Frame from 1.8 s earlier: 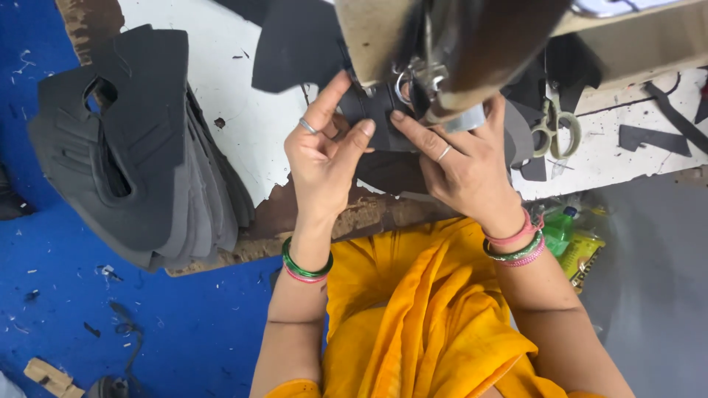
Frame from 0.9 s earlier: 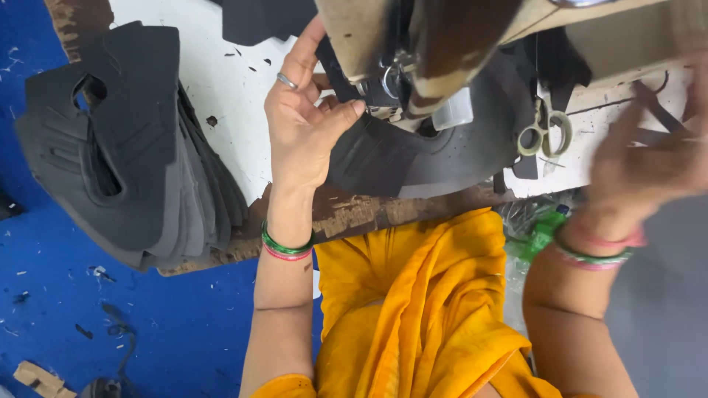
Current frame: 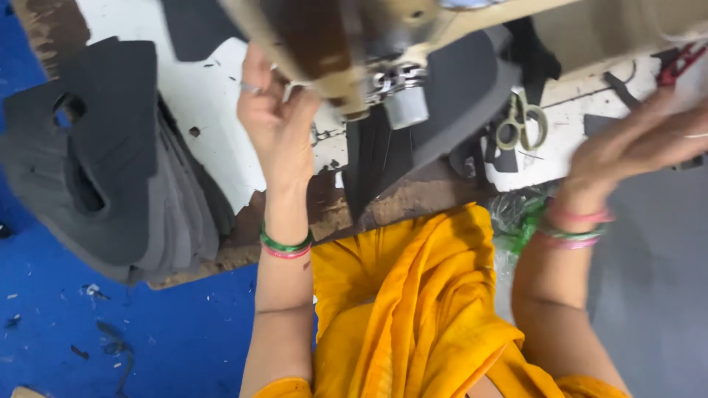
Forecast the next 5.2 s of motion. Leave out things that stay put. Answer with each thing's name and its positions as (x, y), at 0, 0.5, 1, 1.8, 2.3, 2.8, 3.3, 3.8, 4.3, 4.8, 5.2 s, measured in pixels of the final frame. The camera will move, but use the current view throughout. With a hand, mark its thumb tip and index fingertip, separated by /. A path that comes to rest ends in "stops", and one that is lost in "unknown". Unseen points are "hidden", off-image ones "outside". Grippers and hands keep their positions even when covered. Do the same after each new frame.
dark grey shoe upper: (445, 105) (447, 92) (447, 92) outside (266, 46) (326, 114) stops
dark grey shoe upper: (86, 155) (86, 155) (86, 155) (86, 155) (86, 155) (72, 143) outside (321, 143) (330, 192) (329, 197) (311, 174)
small dark fabric patch: hidden hidden (422, 250) outside hidden hidden hidden (188, 247) (323, 170) (326, 172) (299, 169)
left hand: (324, 96)/(285, 39) (376, 297)/(386, 288) (395, 279)/(400, 246) outside (40, 135)/(32, 139) (50, 107)/(42, 93) outside (180, 266)/(165, 253) (297, 211)/(286, 209) (304, 216)/(289, 218) (279, 224)/(233, 193)
right hand: (669, 99)/outside (492, 120)/(495, 102) (436, 252)/(431, 235) (522, 83)/(504, 78) (384, 210)/(370, 182) (364, 203)/(357, 185) (310, 202)/(294, 181) (371, 173)/(368, 151) (365, 193)/(360, 166) (362, 195)/(355, 162) (304, 188)/(295, 131)

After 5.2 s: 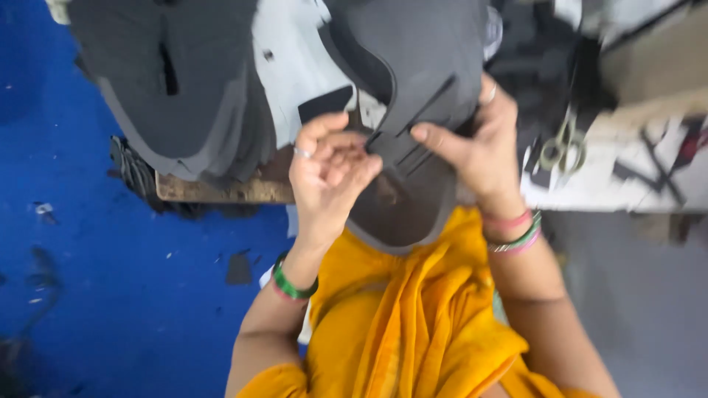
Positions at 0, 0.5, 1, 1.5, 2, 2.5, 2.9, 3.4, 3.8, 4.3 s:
dark grey shoe upper: (415, 127) (402, 157) (416, 169) (409, 205) (406, 220) (412, 220) (415, 219) (431, 210) (425, 211) (414, 211)
small dark fabric patch: (415, 116) (417, 126) (442, 147) (446, 173) (435, 187) (431, 192) (436, 185) (441, 177) (436, 177) (426, 176)
left hand: (376, 162)/(344, 122) (375, 167)/(365, 144) (385, 180)/(384, 153) (402, 197)/(403, 177) (413, 204)/(421, 185) (402, 191)/(418, 179) (423, 196)/(427, 176) (410, 188)/(413, 163) (407, 191)/(414, 161) (404, 189)/(410, 153)
right hand: (408, 136)/(423, 82) (417, 151)/(438, 118) (445, 160)/(488, 123) (501, 146)/(520, 121) (449, 201)/(445, 176) (450, 196)/(444, 178) (447, 193)/(443, 176) (471, 194)/(453, 171) (467, 199)/(445, 167) (459, 199)/(442, 163)

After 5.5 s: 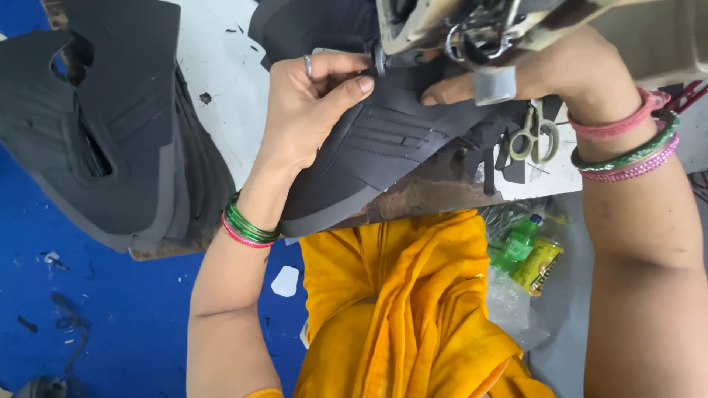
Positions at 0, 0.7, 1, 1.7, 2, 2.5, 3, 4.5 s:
dark grey shoe upper: (376, 138) (371, 136) (368, 128) (357, 113) (332, 99) (324, 85) (324, 74) (341, 74)
left hand: (369, 84)/(369, 67) (365, 85)/(365, 66) (365, 81)/(366, 66) (358, 56)/(365, 36) (342, 21)/(336, 13) (347, 175)/(348, 164) (369, 83)/(339, 50) (377, 95)/(359, 33)
right hand: (432, 103)/(425, 52) (432, 104)/(428, 55) (436, 96)/(425, 51) (424, 110)/(439, 77) (378, 120)/(414, 90) (387, 103)/(425, 81) (395, 108)/(422, 76) (399, 121)/(384, 112)

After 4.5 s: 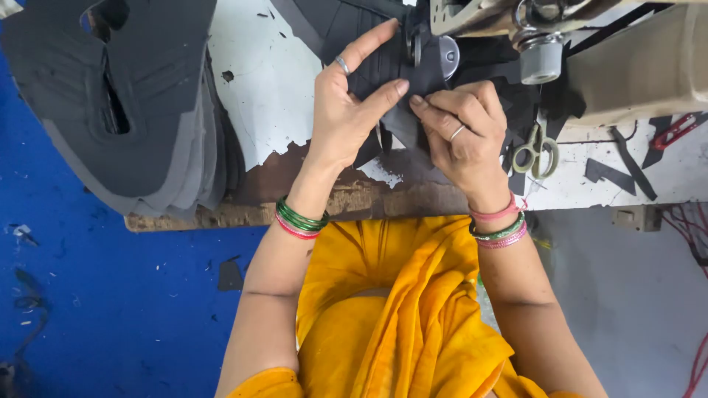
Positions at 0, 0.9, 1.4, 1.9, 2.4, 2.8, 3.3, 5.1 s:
dark grey shoe upper: (376, 61) (391, 58) (388, 47) (308, 115) (308, 115) (308, 115) (308, 115) (400, 148)
olive-handled scissors: (537, 144) (537, 144) (537, 144) (526, 119) (520, 106) (553, 133) (596, 183) (593, 129)
left hand: (404, 86)/(394, 27) (398, 80)/(388, 20) (393, 56)/(382, 7) (387, 327)/(412, 314) (163, 126)/(163, 119) (294, 128)/(297, 130) (348, 102)/(332, 95) (422, 87)/(419, 47)
right hand: (422, 113)/(412, 100) (408, 131)/(418, 97) (415, 118)/(420, 80) (502, 116)/(533, 86) (492, 118)/(524, 92) (532, 138)/(527, 137) (631, 218)/(576, 187) (672, 139)/(681, 125)

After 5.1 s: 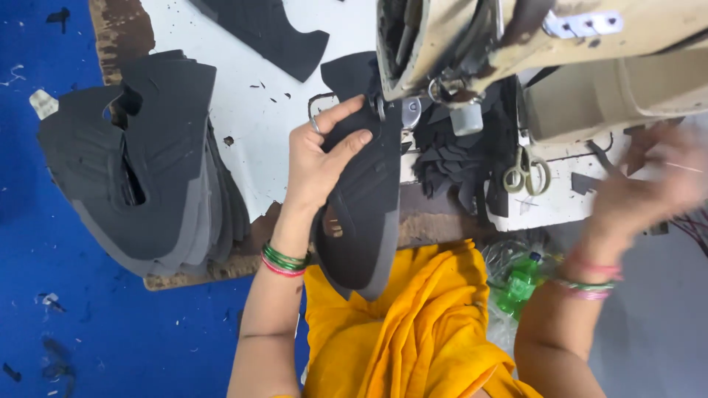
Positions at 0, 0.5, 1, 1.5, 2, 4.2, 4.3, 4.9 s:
dark grey shoe upper: (365, 188) (358, 186) (361, 177) (364, 179) (373, 144) (434, 153) (435, 154) (446, 128)
left hand: (369, 136)/(362, 104) (363, 141)/(357, 110) (360, 131)/(353, 100) (356, 129)/(343, 101) (351, 142)/(336, 110) (361, 115)/(342, 60) (360, 113)/(341, 55) (344, 124)/(315, 79)

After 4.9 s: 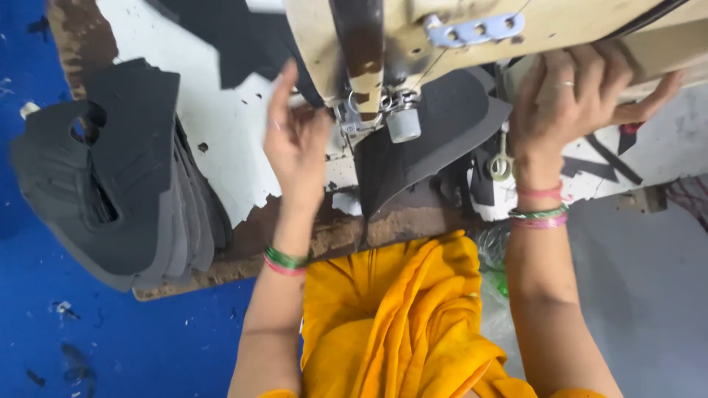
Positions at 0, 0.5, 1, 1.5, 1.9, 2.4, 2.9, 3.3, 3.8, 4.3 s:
dark grey shoe upper: (431, 133) (411, 162) (411, 162) (411, 162) (411, 162) (361, 42) (216, 109) (216, 109) (216, 109) hidden
dark grey shoe upper: (100, 177) (100, 177) (100, 177) (100, 177) (100, 177) (100, 177) (141, 168) outside (355, 199) (345, 214)
small dark fabric patch: hidden hidden hidden (688, 168) (402, 283) (14, 188) (88, 203) (150, 216) (232, 232) (330, 198)
left hand: (332, 124)/(300, 77) (408, 289)/(416, 286) (406, 276)/(416, 256) (410, 280)/(423, 260) (368, 289)/(373, 272) (77, 206)/(76, 206) (145, 147)/(137, 148) outside (246, 270)/(229, 268) (316, 245)/(310, 237)
right hand: (555, 74)/(562, 59) outside outside (615, 142)/(614, 151) (444, 259)/(454, 218) (560, 75)/(560, 64) (417, 186)/(414, 169) (324, 212)/(314, 181) (390, 213)/(383, 194) (368, 206)/(354, 179)

